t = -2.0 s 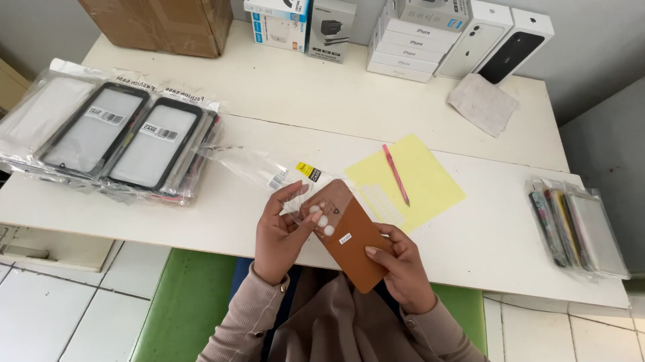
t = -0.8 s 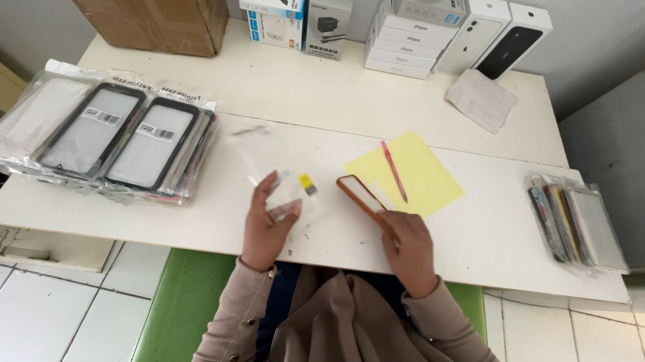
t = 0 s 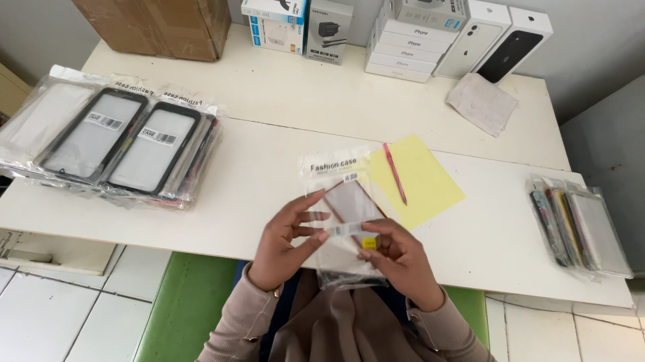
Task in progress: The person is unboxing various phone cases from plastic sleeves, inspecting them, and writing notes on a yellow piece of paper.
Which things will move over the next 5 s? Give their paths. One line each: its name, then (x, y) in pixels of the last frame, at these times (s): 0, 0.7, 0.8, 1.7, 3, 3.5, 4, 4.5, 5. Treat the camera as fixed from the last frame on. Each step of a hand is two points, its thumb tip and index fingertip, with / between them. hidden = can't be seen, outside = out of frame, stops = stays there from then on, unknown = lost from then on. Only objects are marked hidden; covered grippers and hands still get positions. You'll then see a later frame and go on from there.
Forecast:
brown phone case: (361, 214) (361, 214) (361, 214) (361, 214) (362, 217) (386, 203) (358, 261) (356, 267) (360, 250)
clear 'Fashion case' plastic sleeve: (343, 219) (354, 252) (368, 239) (297, 236) (289, 186) (297, 182) (282, 180) (287, 184) (283, 177)
left hand: (327, 235)/(321, 194) (338, 257)/(330, 195) (336, 245)/(319, 192) (255, 198)/(273, 173) (292, 213)/(251, 172) (310, 220)/(279, 177) (306, 211)/(294, 190) (314, 214)/(296, 184) (312, 215)/(295, 187)
right hand: (363, 253)/(362, 227) (375, 231)/(383, 193) (387, 220)/(403, 185) (349, 262)/(352, 238) (358, 253)/(368, 223) (414, 225)/(409, 211) (392, 262)/(384, 244) (392, 268)/(384, 250) (396, 251)/(390, 236)

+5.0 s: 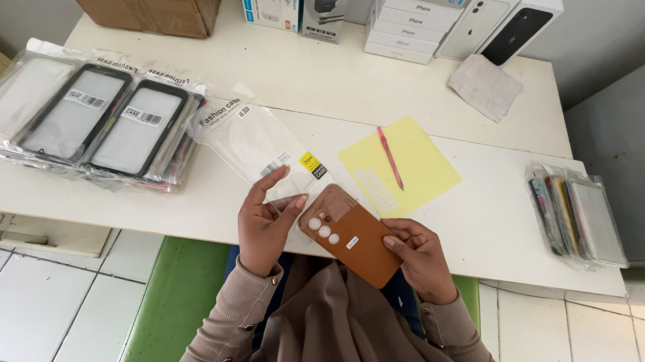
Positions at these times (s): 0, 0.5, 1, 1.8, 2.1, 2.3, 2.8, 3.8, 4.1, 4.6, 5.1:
brown phone case: (353, 236) (351, 235) (348, 255) (352, 237) (349, 234) (350, 234) (358, 244) (352, 262) (361, 238) (355, 230) (349, 225)
clear 'Fashion case' plastic sleeve: (272, 161) (266, 157) (255, 151) (276, 157) (266, 152) (269, 152) (277, 157) (278, 163) (284, 163) (284, 156) (284, 163)
left hand: (302, 201)/(285, 171) (308, 206)/(287, 169) (297, 199)/(274, 167) (309, 203)/(290, 169) (302, 203)/(281, 169) (304, 205)/(279, 168) (308, 209)/(281, 166) (314, 212)/(279, 162) (312, 211)/(280, 163) (320, 211)/(287, 164) (322, 210)/(295, 166)
right hand: (389, 238)/(383, 223) (386, 236)/(381, 222) (372, 256)/(364, 232) (374, 246)/(375, 221) (378, 240)/(377, 220) (379, 239)/(378, 220) (386, 245)/(383, 227) (380, 259)/(376, 243) (388, 241)/(386, 223) (383, 236)/(384, 220) (374, 233)/(377, 218)

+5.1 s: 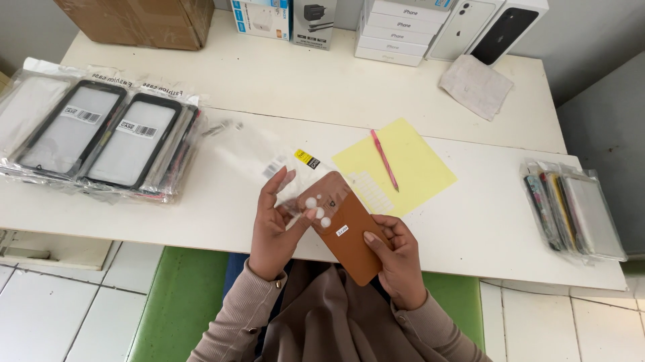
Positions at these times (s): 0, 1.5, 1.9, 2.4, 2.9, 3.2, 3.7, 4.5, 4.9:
brown phone case: (344, 227) (314, 187) (321, 174) (322, 192) (318, 197) stops
clear 'Fashion case' plastic sleeve: (275, 168) (299, 165) (316, 166) (322, 188) (318, 193) stops
left hand: (315, 213)/(287, 171) (324, 217)/(303, 181) (340, 227)/(325, 190) (308, 222)/(290, 191) (309, 238)/(303, 216) (308, 238)/(299, 231) (304, 235)/(296, 235) (312, 257)/(308, 245) (305, 241)/(301, 241)
right hand: (369, 234)/(371, 219) (346, 240)/(353, 230) (344, 233)/(353, 214) (333, 232)/(325, 224) (339, 221)/(334, 217) (325, 233)/(328, 224) (327, 237)/(329, 236) (320, 259)/(328, 253) (319, 257)/(330, 250)

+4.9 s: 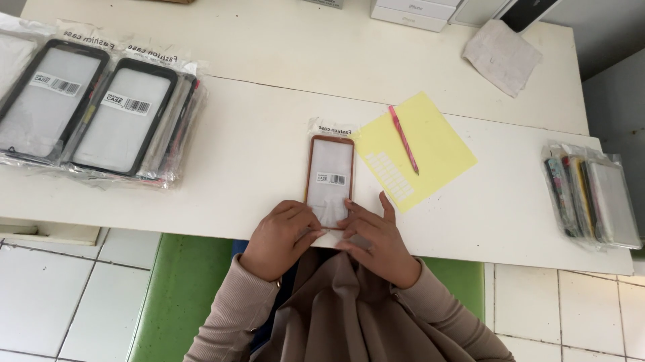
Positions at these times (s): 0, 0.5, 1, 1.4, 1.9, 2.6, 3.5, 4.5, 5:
brown phone case: (330, 182) (331, 180) (331, 180) (339, 196) (364, 223) (358, 197) (52, 94) (69, 89) (69, 89)
clear 'Fashion case' plastic sleeve: (331, 178) (331, 174) (331, 173) (338, 190) (354, 220) (360, 189) (58, 88) (71, 83) (71, 83)
left hand: (320, 230)/(317, 230) (320, 214)/(315, 200) (307, 209)/(303, 185) (326, 226)/(312, 195) (329, 245)/(272, 182) (359, 257)/(370, 233) (35, 153)/outside (97, 163)/(40, 130) (385, 212)/(384, 177)
right hand: (335, 247)/(347, 240) (346, 215)/(350, 219) (353, 215)/(343, 219) (345, 231)/(337, 230) (413, 231)/(421, 210) (359, 264)/(368, 250) (98, 45)/(88, 23) (136, 140)/(122, 127) (384, 218)/(384, 195)

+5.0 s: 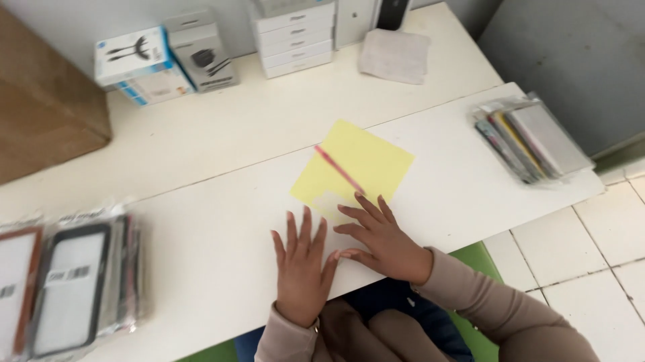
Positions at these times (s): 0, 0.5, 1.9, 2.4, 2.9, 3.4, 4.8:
translucent white phone case: (549, 139) (549, 139) (554, 128) (604, 118) (480, 168) (359, 189) (238, 142)
plain clear plastic sleeve: (546, 135) (546, 135) (550, 124) (601, 113) (475, 162) (355, 181) (235, 138)
left hand: (340, 251)/(324, 220) (354, 252)/(353, 218) (542, 167)/(534, 131) (538, 173)/(527, 137) (489, 208)/(466, 165) (343, 199)/(331, 181) (231, 141)/(239, 132)
right hand: (345, 255)/(336, 233) (364, 248)/(358, 227) (542, 146)/(553, 131) (592, 142)/(612, 130) (517, 189)/(505, 174) (409, 203)/(396, 194) (268, 164)/(266, 155)

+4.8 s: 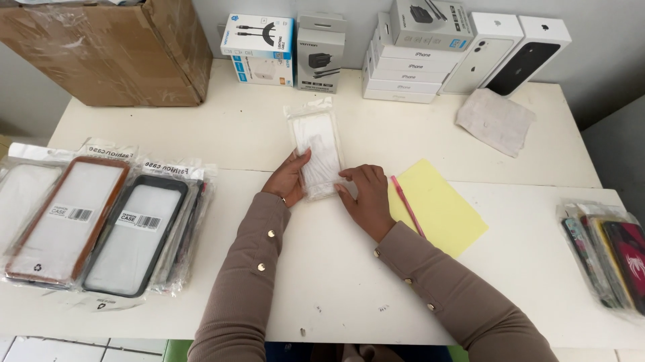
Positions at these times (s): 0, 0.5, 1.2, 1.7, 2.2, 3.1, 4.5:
translucent white phone case: (317, 153) (313, 152) (310, 150) (311, 152) (312, 156) (292, 237) (353, 152)
left hand: (312, 149)/(320, 142) (303, 147)/(308, 142) (297, 143)/(304, 141) (300, 143)/(306, 141) (297, 143)/(307, 141) (286, 142)/(298, 131) (285, 141)/(279, 127)
right hand: (338, 185)/(340, 175) (338, 194)/(336, 194) (330, 199)/(329, 193) (329, 197)/(327, 193) (327, 200)/(332, 198) (323, 268)/(337, 262) (363, 169)/(377, 167)

